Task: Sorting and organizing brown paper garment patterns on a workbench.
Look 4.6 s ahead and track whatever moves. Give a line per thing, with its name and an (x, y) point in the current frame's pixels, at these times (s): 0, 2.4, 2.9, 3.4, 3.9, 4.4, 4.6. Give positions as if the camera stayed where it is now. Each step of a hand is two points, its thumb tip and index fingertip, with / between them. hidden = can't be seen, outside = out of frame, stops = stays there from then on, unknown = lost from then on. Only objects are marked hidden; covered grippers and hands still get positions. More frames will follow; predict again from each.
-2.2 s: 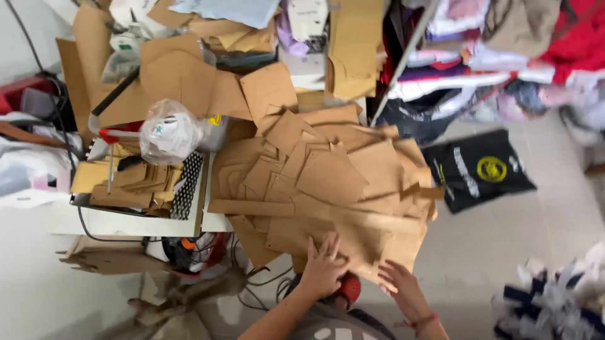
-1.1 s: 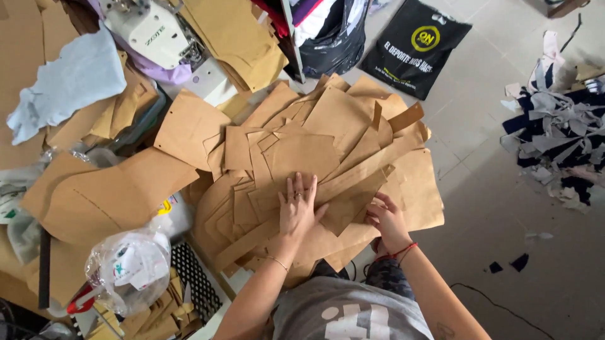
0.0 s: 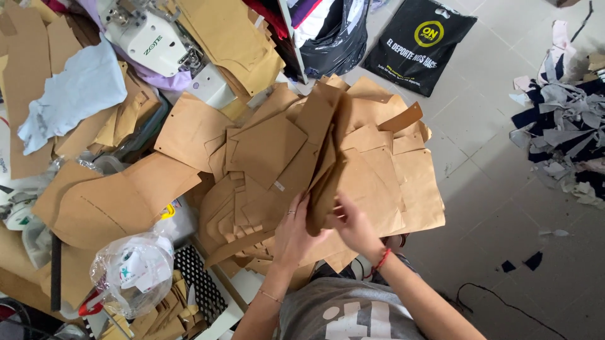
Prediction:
stack of brown paper patterns: (312, 175) hidden (301, 168) (297, 168) (307, 172) (308, 178) (314, 179)
brown pattern sheet with one rounded corner: (371, 189) outside (396, 186) hidden hidden hidden hidden
right hand: (326, 218)/(328, 190) outside (456, 212)/(459, 205) (348, 162)/(339, 159) (400, 199)/(409, 195) (417, 200)/(449, 190) (416, 208)/(420, 209)

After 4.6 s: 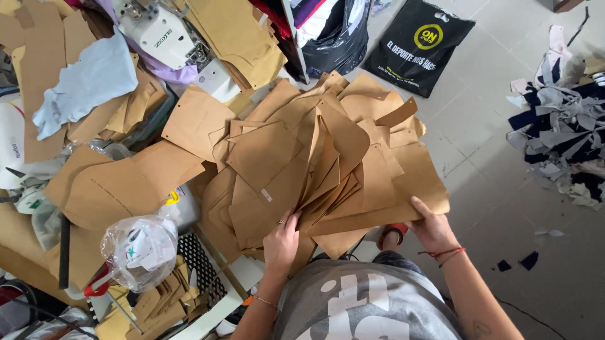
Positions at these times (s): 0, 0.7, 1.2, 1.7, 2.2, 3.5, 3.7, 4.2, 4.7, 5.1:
stack of brown paper patterns: (312, 165) (301, 157) (297, 158) (308, 154) (317, 164) (299, 152) (296, 153) (299, 153) (295, 149) (296, 147)
left hand: (294, 230)/(298, 216) (284, 202)/(276, 197) (269, 197)/(261, 195) (275, 199)/(266, 197) (322, 235)/(323, 223) (269, 193)/(266, 188) (270, 193)/(269, 189) (264, 190)/(259, 186) (274, 196)/(271, 187) (274, 192)/(269, 185)
right hand: (409, 191)/(413, 193) (350, 184)/(353, 149) (393, 192)/(397, 182) (403, 186)/(428, 162) (336, 198)/(339, 190) (379, 178)/(374, 178) (372, 161)/(370, 164) (381, 143)/(390, 147) (335, 143)/(335, 139) (305, 183)/(305, 166)

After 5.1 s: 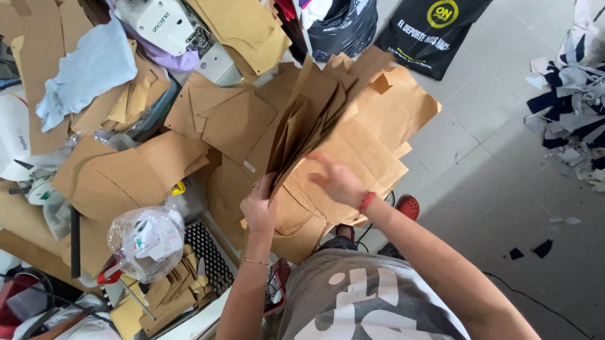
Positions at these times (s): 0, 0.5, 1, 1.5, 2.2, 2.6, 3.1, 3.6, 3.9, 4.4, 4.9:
stack of brown paper patterns: (302, 137) (304, 145) (290, 145) (288, 140) (294, 143) (298, 133) (302, 138) (291, 134) (291, 134) (293, 142) (288, 138)
left hand: (280, 184)/(275, 177) (263, 195)/(268, 185) (260, 183)/(252, 182) (244, 174)/(227, 173) (272, 194)/(270, 177) (279, 208)/(282, 181) (276, 214)/(284, 194) (283, 215)/(282, 193) (266, 201)/(270, 191) (268, 196)/(267, 194) (274, 200)/(272, 193)
right hand: (311, 175)/(311, 157) (358, 162)/(364, 156) (317, 117)/(305, 117) (367, 171)/(371, 166) (327, 155)/(336, 129) (330, 177)/(336, 149) (357, 162)/(365, 140) (317, 197)/(308, 155) (316, 195)/(306, 167) (340, 217)/(330, 210) (315, 205)/(319, 169)

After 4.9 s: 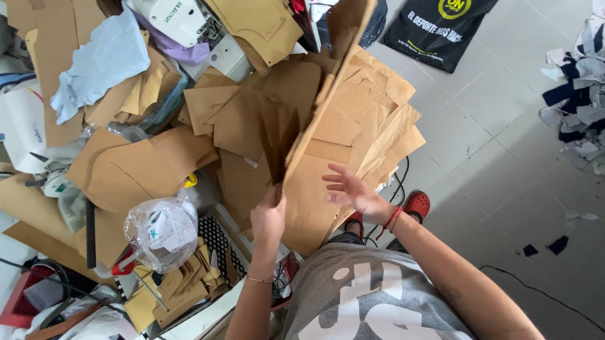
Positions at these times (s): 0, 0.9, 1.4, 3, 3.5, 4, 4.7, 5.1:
stack of brown paper patterns: (298, 132) (316, 136) (336, 145) outside outside outside outside outside
long curved brown paper strip: hidden hidden (261, 126) outside outside outside outside outside
long brown paper strip with bent tip: hidden (304, 148) (324, 181) outside hidden hidden hidden hidden
brown pocket pattern with white label: hidden (273, 162) (297, 165) outside outside outside outside outside
long rectangular brown paper pattern: hidden (346, 162) (363, 178) outside outside outside outside outside
left hand: (284, 195)/(281, 188) (316, 217)/(317, 208) (245, 191)/(236, 187) outside outside outside outside outside
right hand: (326, 199)/(329, 164) (357, 183)/(361, 171) (397, 195)/(400, 175) outside unknown

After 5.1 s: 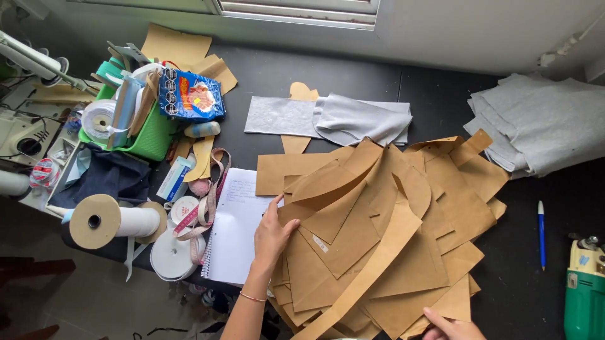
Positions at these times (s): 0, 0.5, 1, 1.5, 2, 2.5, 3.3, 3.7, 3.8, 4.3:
stack of brown paper patterns: (378, 231) (382, 250) stops
long curved brown paper strip: (333, 184) (348, 191) (343, 245) (416, 275) (519, 289) stops
long brown paper strip with bent tip: (373, 264) (380, 301) (380, 301) (380, 301) (407, 274) (430, 280) (213, 217) (221, 226) stops
brown pocket pattern with curved edge: (326, 215) (333, 209) (333, 209) (333, 209) (333, 209) (333, 209) (333, 209) (332, 208) (332, 207) (450, 268)
long rectangular brown paper pattern: (397, 269) (407, 278) stops
left hand: (298, 222)/(283, 197) (288, 225)/(288, 218) (299, 271)/(295, 255) (363, 327)/(358, 308) (337, 306)/(353, 274) (398, 283)/(403, 242) (208, 206)/(204, 195) (333, 236)/(321, 208) (337, 235)/(328, 205) (399, 315)/(402, 282)
right hand: (424, 311)/(427, 330) (426, 277)/(432, 273) (381, 269)/(391, 256) (395, 262)/(389, 259) (505, 286)/(534, 274) (395, 312)/(391, 284) (403, 309)/(398, 290) (396, 306)/(389, 291) (394, 305)/(388, 291) (465, 297)/(476, 280)

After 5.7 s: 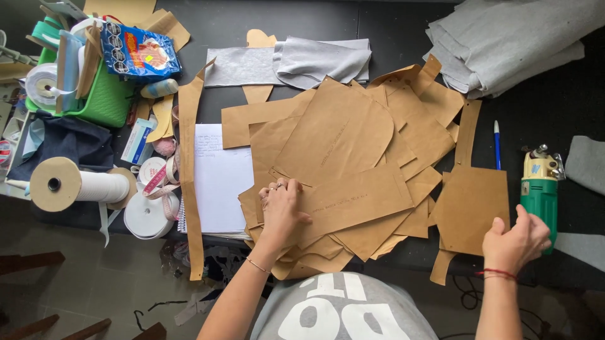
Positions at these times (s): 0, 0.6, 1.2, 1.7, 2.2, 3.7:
brown pocket pattern with white label: (475, 210) (506, 218) (506, 218) hidden hidden hidden
long rectangular brown paper pattern: (345, 203) (454, 170) (474, 133) stops
large rounded brown hood pattern: (336, 132) (336, 132) (371, 146) (502, 202) (502, 219) (502, 219)
medium rectangular brown paper pattern: hidden (368, 201) (368, 201) (368, 201) (326, 186) (493, 195)
small square brown paper pattern: hidden hidden hidden (343, 139) (343, 139) (376, 221)
left hand: (312, 226)/(295, 195) (325, 183)/(317, 169) (311, 184)/(312, 177) (320, 198)/(322, 188) (288, 180)/(277, 162) (343, 217)/(344, 208)
right hand: (501, 223)/(515, 209) (453, 215)/(472, 206) (387, 205)/(398, 189) (518, 239)/(547, 229) (384, 208)/(383, 196) (386, 223)/(388, 209)

